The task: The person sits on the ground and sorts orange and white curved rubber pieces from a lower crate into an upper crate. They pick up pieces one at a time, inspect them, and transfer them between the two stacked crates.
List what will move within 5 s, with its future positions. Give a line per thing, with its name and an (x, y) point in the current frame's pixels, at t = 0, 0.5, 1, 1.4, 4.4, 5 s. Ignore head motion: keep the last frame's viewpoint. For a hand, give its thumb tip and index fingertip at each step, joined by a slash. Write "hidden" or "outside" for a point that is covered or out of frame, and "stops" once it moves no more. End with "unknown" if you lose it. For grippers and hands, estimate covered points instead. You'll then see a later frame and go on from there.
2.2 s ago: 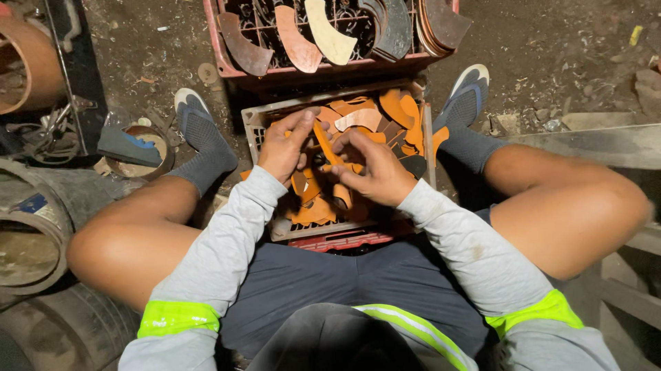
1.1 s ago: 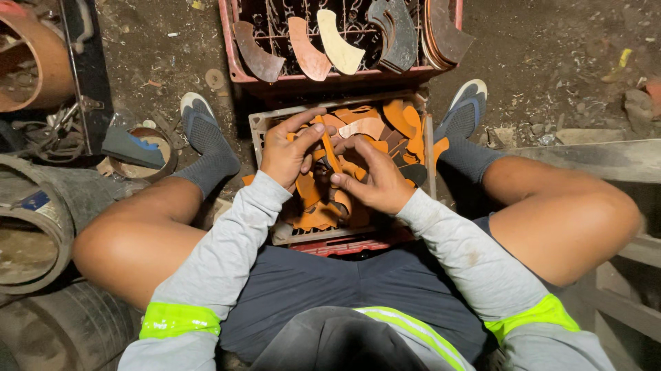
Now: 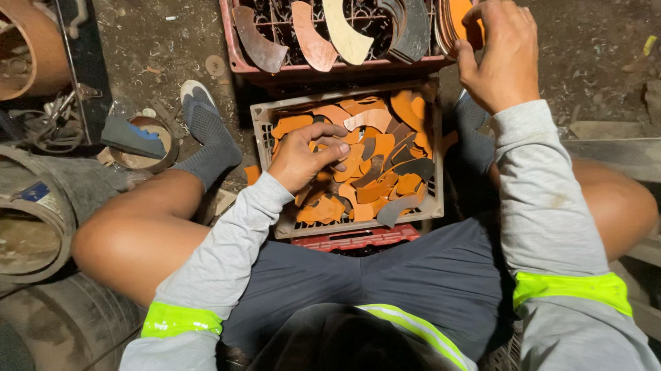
thin stack of orange curved pieces: (462, 19) (456, 13) (464, 12) (386, 145) hidden hidden
thick stack of brown and orange curved pieces: (446, 29) (442, 19) (450, 15) (375, 153) hidden hidden
left hand: (343, 148)/(345, 135) (345, 152)/(346, 143) (348, 156)/(351, 149) (342, 125)/(357, 118) (302, 102)/(317, 104) (306, 103)/(320, 105)
right hand: (470, 52)/(477, 34) (435, 55)/(467, 3) (445, 47)/(470, 23) (389, 186)/(384, 168) unknown

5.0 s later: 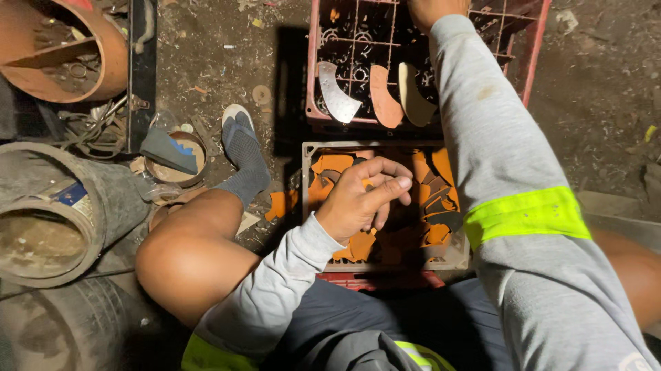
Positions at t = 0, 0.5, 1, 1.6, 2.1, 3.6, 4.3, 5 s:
small stack of orange curved pieces: hidden hidden hidden hidden hidden (443, 204) (400, 239) (421, 199)
left hand: (404, 181)/(408, 179) (395, 181)/(399, 178) (383, 216)/(379, 212) (370, 249)/(359, 229) (372, 225)/(362, 209) (384, 252)/(383, 235) (391, 238)/(389, 228) (392, 198)/(398, 206)

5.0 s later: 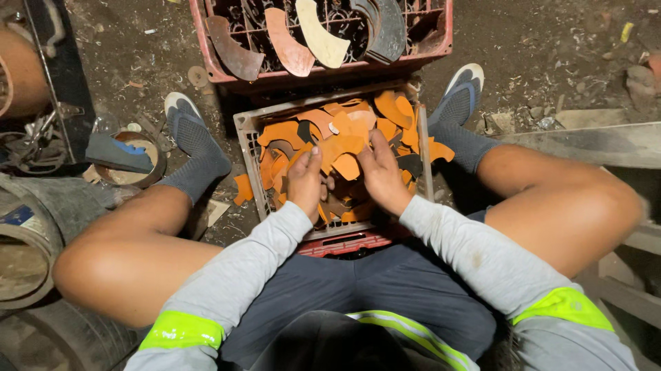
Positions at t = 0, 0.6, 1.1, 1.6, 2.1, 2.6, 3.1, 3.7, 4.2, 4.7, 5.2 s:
small stack of orange curved pieces: (346, 144) (356, 137) (358, 144) (347, 138) (333, 161) (321, 159) (328, 163) (335, 161) (325, 161) (329, 160) (328, 156)
left hand: (316, 149)/(328, 157) (339, 159)/(336, 145) (364, 173)/(351, 146) (347, 158)/(336, 151) (315, 137)/(322, 131) (299, 129)/(317, 118) (312, 135)/(322, 126) (329, 142)/(331, 128) (314, 132)/(325, 125) (319, 136)/(327, 122) (311, 132)/(318, 118)
right hand: (360, 149)/(354, 139) (360, 142)/(367, 135) (376, 140)/(349, 136) (357, 149)/(349, 135) (362, 147)/(355, 136) (336, 196)/(339, 157) (344, 187)/(341, 161) (344, 182)/(344, 143) (337, 195)/(338, 164) (338, 190)/(344, 169) (340, 183)/(346, 165)

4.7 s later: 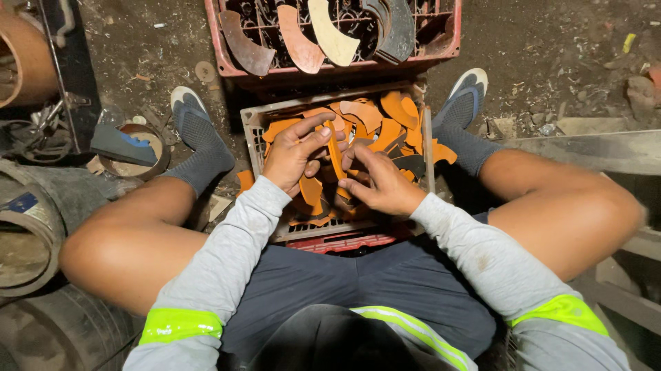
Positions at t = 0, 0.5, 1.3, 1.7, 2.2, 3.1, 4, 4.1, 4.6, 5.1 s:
small stack of orange curved pieces: (335, 151) (334, 148) (429, 19) (426, 19) (430, 42) stops
orange curved rubber piece: (311, 190) (311, 184) hidden hidden (281, 175) hidden hidden hidden hidden hidden
orange curved rubber piece: hidden hidden hidden hidden hidden (285, 130) (287, 163) (293, 165) (284, 147) (301, 173)
left hand: (324, 128)/(332, 115) (316, 124)/(324, 111) (336, 148)/(343, 147) (337, 146)/(343, 146) (281, 107)/(293, 107) (294, 134)/(279, 132) (292, 171)/(290, 154) (298, 170)/(295, 156) (293, 153)/(283, 143) (312, 198)/(304, 186)
right hand: (341, 184)/(348, 163) (344, 176)/(351, 159) (432, 59)/(445, 39) (432, 58)/(441, 35) (475, 73)/(474, 66) (367, 157)/(370, 147) (346, 191)/(354, 179) (351, 180)/(361, 170) (330, 184)/(326, 172) (347, 162)/(348, 147)

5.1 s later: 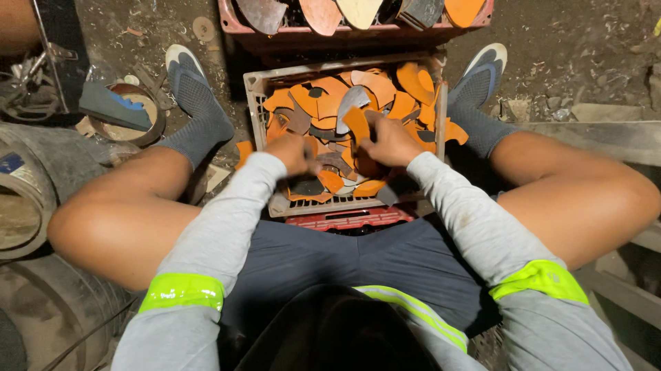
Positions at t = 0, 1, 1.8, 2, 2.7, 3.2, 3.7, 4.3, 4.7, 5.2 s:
stack of orange curved pieces with dark gray face: (357, 124) (355, 124) (379, 111) (378, 108) (372, 94) (340, 119) (340, 114) (343, 115) (478, 8) (457, 3)
orange curved rubber piece: (309, 147) (308, 169) hidden hidden hidden hidden hidden hidden hidden hidden
left hand: (319, 174)/(311, 162) (335, 124)/(335, 138) (305, 104)/(303, 97) (318, 98)/(316, 98) (350, 120)/(354, 105) (326, 90)/(333, 81) (326, 88)/(341, 74) (331, 90)/(344, 77) (333, 96)/(330, 79) (345, 120)/(349, 115)
right hand: (358, 139)/(360, 123) (381, 131)/(368, 116) (390, 115)/(386, 109) (390, 112)/(383, 104) (376, 118)/(374, 97) (350, 145)/(349, 108) (347, 152)/(358, 132) (352, 150)/(359, 128) (472, 47)/(491, 22) (466, 33)/(479, 11)

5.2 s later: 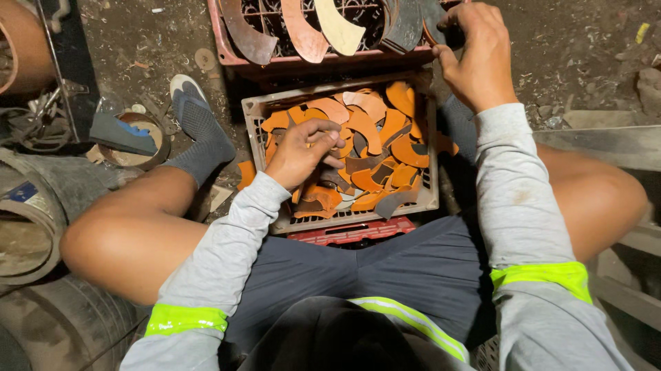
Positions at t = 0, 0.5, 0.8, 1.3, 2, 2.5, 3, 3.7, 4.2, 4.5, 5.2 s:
stack of orange curved pieces with dark gray face: (434, 21) (444, 36) stops
dark brown curved piece: hidden hidden hidden hidden (305, 139) (318, 158) (310, 149) (295, 132) (307, 146) (229, 92) (270, 147)
orange curved rubber piece: (447, 144) (447, 144) (447, 144) (447, 144) (447, 144) (447, 144) (441, 101) (442, 112) hidden hidden hidden
left hand: (334, 136)/(338, 131) (313, 143)/(314, 137) (322, 184)/(324, 177) (315, 174)/(317, 168) (295, 156)/(283, 133) (301, 170)/(294, 144) (321, 193)/(318, 178) (278, 143)/(261, 125) (284, 152)/(269, 136) (206, 115)/(190, 102) (257, 157)/(243, 143)
right hand: (443, 49)/(452, 29) (415, 130)/(418, 121) (372, 175)/(357, 154) (368, 143)/(366, 134) (486, 105)/(489, 106) (426, 142)/(431, 143) (406, 147)/(417, 141) (473, 88)/(480, 85) (373, 142)/(378, 129) (358, 160)/(361, 142) (306, 199)/(303, 193)

